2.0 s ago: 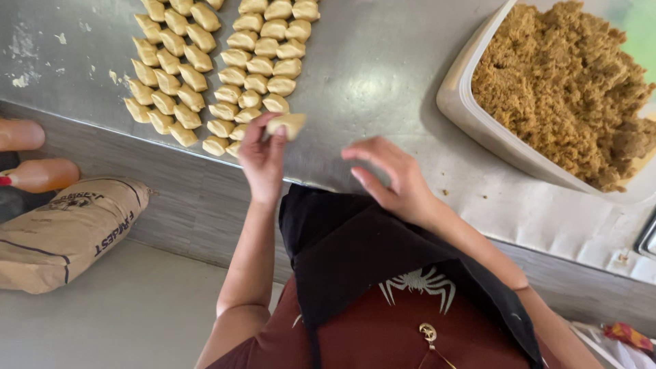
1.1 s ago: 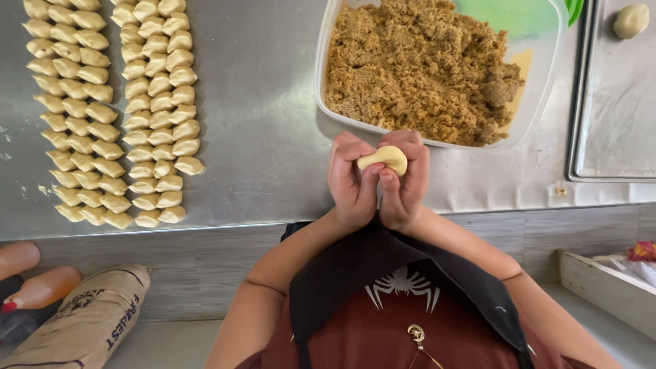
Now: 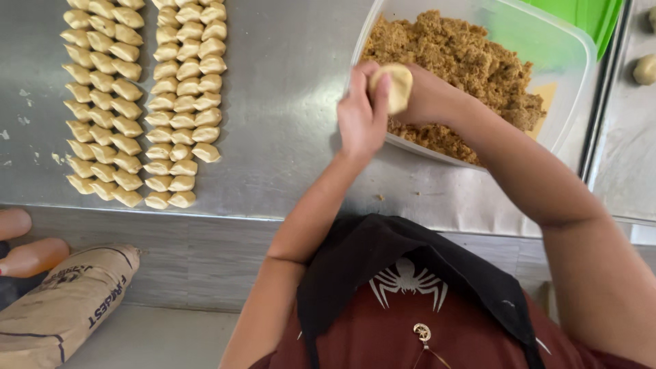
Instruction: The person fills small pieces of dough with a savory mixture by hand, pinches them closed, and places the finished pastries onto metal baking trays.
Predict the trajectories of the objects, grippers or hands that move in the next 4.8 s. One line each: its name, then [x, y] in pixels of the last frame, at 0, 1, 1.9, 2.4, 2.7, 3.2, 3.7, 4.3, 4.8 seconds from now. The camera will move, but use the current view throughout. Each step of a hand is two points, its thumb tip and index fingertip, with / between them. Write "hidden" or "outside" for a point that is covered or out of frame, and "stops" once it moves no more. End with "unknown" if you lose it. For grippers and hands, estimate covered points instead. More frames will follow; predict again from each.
pale dough piece: [392, 88] [379, 65] [386, 53] [385, 57] [392, 65] [414, 68] [425, 74] [410, 80] [420, 64]
left hand: [386, 75]/[378, 64] [385, 61]/[376, 62] [392, 61]/[376, 53] [379, 66]/[373, 59] [389, 60]/[381, 37] [418, 63]/[419, 49] [422, 64]/[430, 51] [409, 59]/[423, 55] [417, 58]/[423, 39]
right hand: [394, 107]/[377, 89] [408, 140]/[379, 97] [397, 107]/[390, 96] [414, 134]/[392, 122] [432, 93]/[427, 75] [456, 68]/[449, 78] [457, 77]/[461, 46] [424, 90]/[421, 48] [429, 113]/[441, 79]

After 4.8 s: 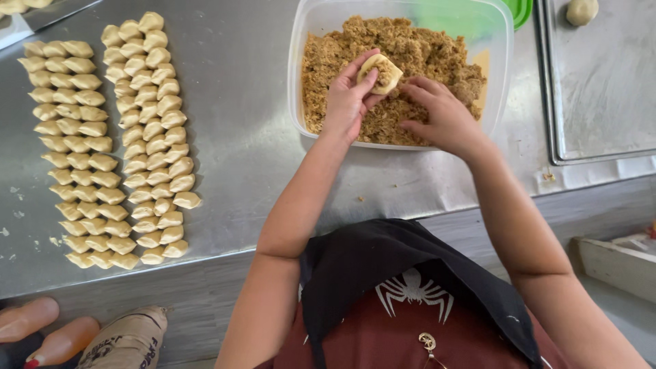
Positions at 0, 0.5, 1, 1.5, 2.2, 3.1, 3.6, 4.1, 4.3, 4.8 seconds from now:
pale dough piece: [380, 75] [363, 85] [400, 84] [427, 100] [423, 98] [409, 131] [366, 145] [339, 152] stops
left hand: [375, 71]/[377, 51] [364, 80]/[361, 62] [388, 78]/[397, 64] [411, 94]/[422, 80] [416, 98]/[418, 74] [407, 151]/[409, 106] [360, 158]/[362, 127] [335, 146]/[334, 138] [340, 153]/[339, 137] [333, 149]/[326, 138]
right hand: [401, 120]/[404, 85] [395, 111]/[393, 109] [415, 92]/[409, 81] [436, 118]/[429, 90] [454, 99]/[459, 64] [434, 140]/[425, 113] [373, 150]/[373, 136] [342, 167]/[334, 145] [344, 151]/[338, 142] [356, 150]/[354, 136]

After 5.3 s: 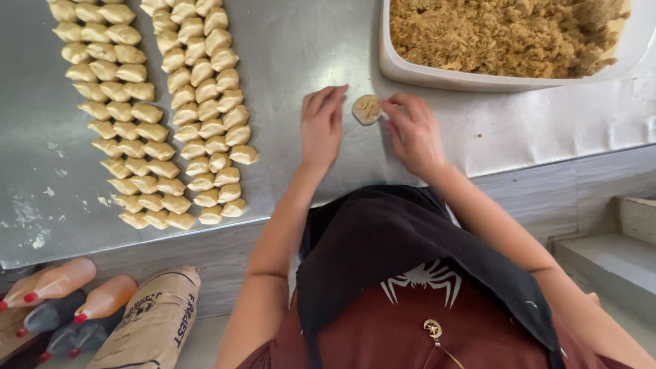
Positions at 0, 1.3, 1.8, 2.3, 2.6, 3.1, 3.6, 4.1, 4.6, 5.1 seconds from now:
pale dough piece: [366, 109] outside outside hidden hidden hidden outside stops
pale dough piece: [244, 155] [244, 155] [244, 155] [244, 155] [236, 161] [291, 168] [550, 114] [646, 44] [506, 42] outside
left hand: [344, 104]/[347, 90] [375, 104]/[374, 97] [357, 113]/[354, 105] [312, 132]/[311, 124] [259, 152]/[237, 144] [306, 156]/[296, 141] [443, 121]/[438, 112] [470, 96]/[458, 87] [407, 77]/[397, 73] outside
right hand: [390, 126]/[379, 105] outside outside outside [371, 175]/[356, 171] [351, 169]/[341, 131] [452, 120]/[455, 117] [464, 125]/[460, 91] [471, 88]/[464, 64] outside

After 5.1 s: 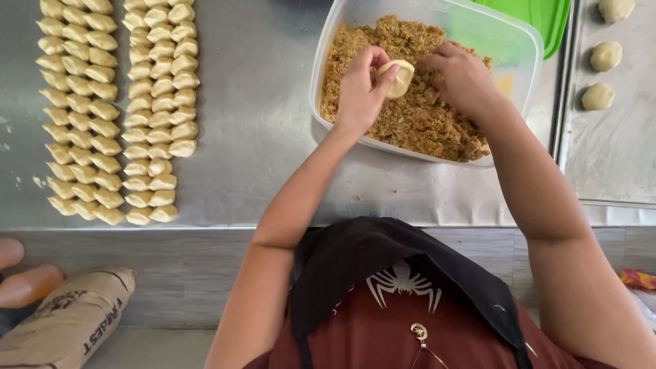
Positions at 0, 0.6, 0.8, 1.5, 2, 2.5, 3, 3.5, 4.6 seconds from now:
pale dough piece: [396, 78] [393, 86] [390, 84] [390, 95] [380, 89] [377, 88] [390, 73] [392, 74] [397, 79]
left hand: [397, 68]/[387, 66] [392, 70]/[384, 71] [388, 68]/[379, 70] [383, 69]/[397, 73] [374, 64]/[391, 65] [372, 63]/[387, 64] [390, 66]/[395, 49] [389, 70]/[398, 46] [404, 94]/[410, 63]
right hand: [442, 86]/[420, 57] [442, 94]/[428, 77] [442, 99]/[431, 87] [391, 92]/[385, 82] [379, 92]/[377, 76] [382, 89]/[373, 57] [415, 67]/[397, 35] [413, 80]/[401, 55] [416, 75]/[415, 63]

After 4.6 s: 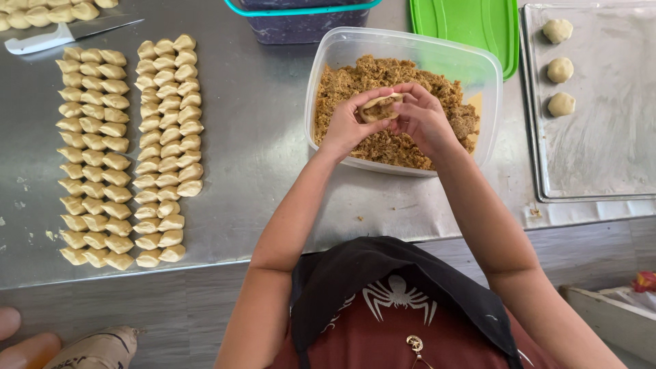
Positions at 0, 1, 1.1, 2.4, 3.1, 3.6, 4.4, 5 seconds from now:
pale dough piece: [381, 108] [385, 138] [385, 151] [324, 193] [332, 186] [346, 184] [526, 175] [542, 143]
left hand: [389, 120]/[391, 94] [384, 157]/[383, 113] [381, 161]/[385, 134] [323, 196]/[318, 182] [325, 187]/[324, 179] [341, 186]/[337, 175] [375, 179]/[373, 177] [366, 190]/[360, 187]
right hand: [397, 103]/[396, 93] [392, 153]/[393, 119] [388, 162]/[392, 144] [333, 201]/[326, 183] [342, 186]/[335, 179] [345, 203]/[345, 178] [540, 168]/[532, 164] [528, 150]/[553, 129]

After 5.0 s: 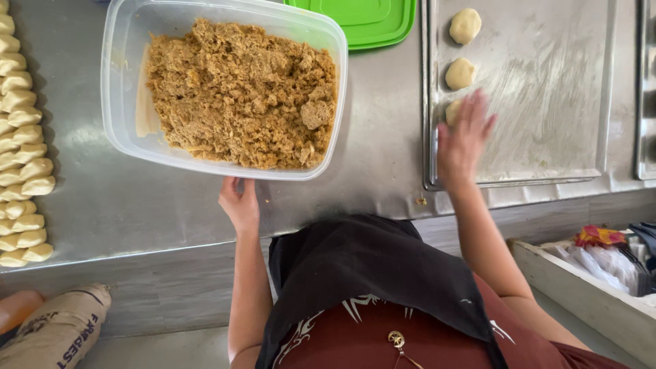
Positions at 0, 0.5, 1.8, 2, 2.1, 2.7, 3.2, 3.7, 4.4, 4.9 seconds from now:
pale dough piece: [456, 113] [449, 113] hidden hidden hidden [346, 106] stops
pale dough piece: [39, 186] [39, 186] [32, 165] [23, 167] [14, 193] [125, 181] [136, 78] [152, 74] [159, 69] [173, 70]
clear plastic tub of filling: [228, 88] [228, 88] [228, 88] [228, 88] [228, 88] [228, 88] [228, 88] [220, 67] [226, 84] [235, 81]
left hand: [250, 174]/[245, 169] [252, 168]/[246, 161] [60, 162]/[32, 160] [42, 164]/[32, 165] [16, 194]/[18, 188] [144, 178]/[141, 172] [135, 67]/[146, 69] [168, 69]/[162, 73] [174, 71]/[165, 74] [182, 67]/[176, 72]
right hand: [437, 123]/[467, 96] [424, 131]/[459, 96] [128, 182]/[114, 182] [127, 195]/[112, 195] [120, 204]/[105, 202] [132, 176]/[143, 165] [265, 64]/[264, 10] [274, 69]/[280, 25] [283, 87]/[301, 71] [286, 84]/[303, 69]

